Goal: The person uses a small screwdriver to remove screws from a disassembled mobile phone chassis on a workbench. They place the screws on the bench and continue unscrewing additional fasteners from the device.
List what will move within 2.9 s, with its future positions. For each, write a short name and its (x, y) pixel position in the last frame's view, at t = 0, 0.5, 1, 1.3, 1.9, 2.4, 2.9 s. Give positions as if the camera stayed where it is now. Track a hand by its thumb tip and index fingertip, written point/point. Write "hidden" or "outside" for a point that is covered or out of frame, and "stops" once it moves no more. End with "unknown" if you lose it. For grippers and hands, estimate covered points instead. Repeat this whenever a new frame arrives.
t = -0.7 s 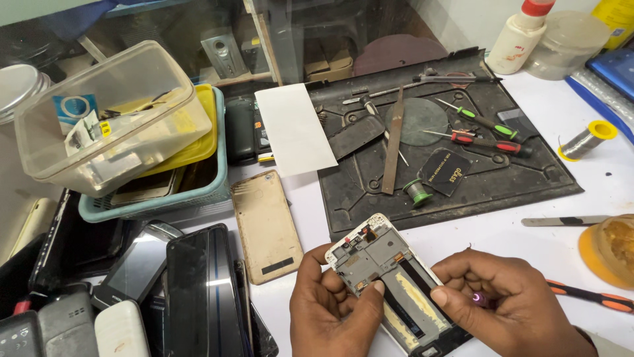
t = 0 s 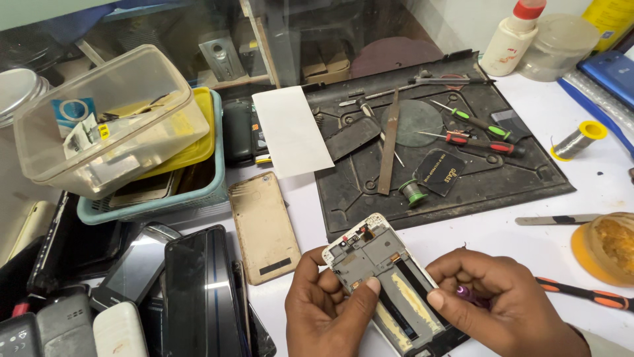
disassembled white phone chassis: (392, 288) (394, 291) (389, 294) (395, 300) (404, 307) stops
small purple screwdriver: (470, 295) (464, 293) (424, 263) (428, 251) hidden hidden hidden
left hand: (370, 276)/(347, 244) (369, 282)/(351, 250) (368, 283)/(351, 253) (377, 296)/(364, 259) (391, 307)/(380, 270) stops
right hand: (435, 301)/(431, 285) (435, 301)/(426, 283) (430, 275)/(421, 256) (436, 264)/(424, 238) (413, 246)/(406, 243) (418, 273)/(404, 238) (420, 264)/(406, 237)

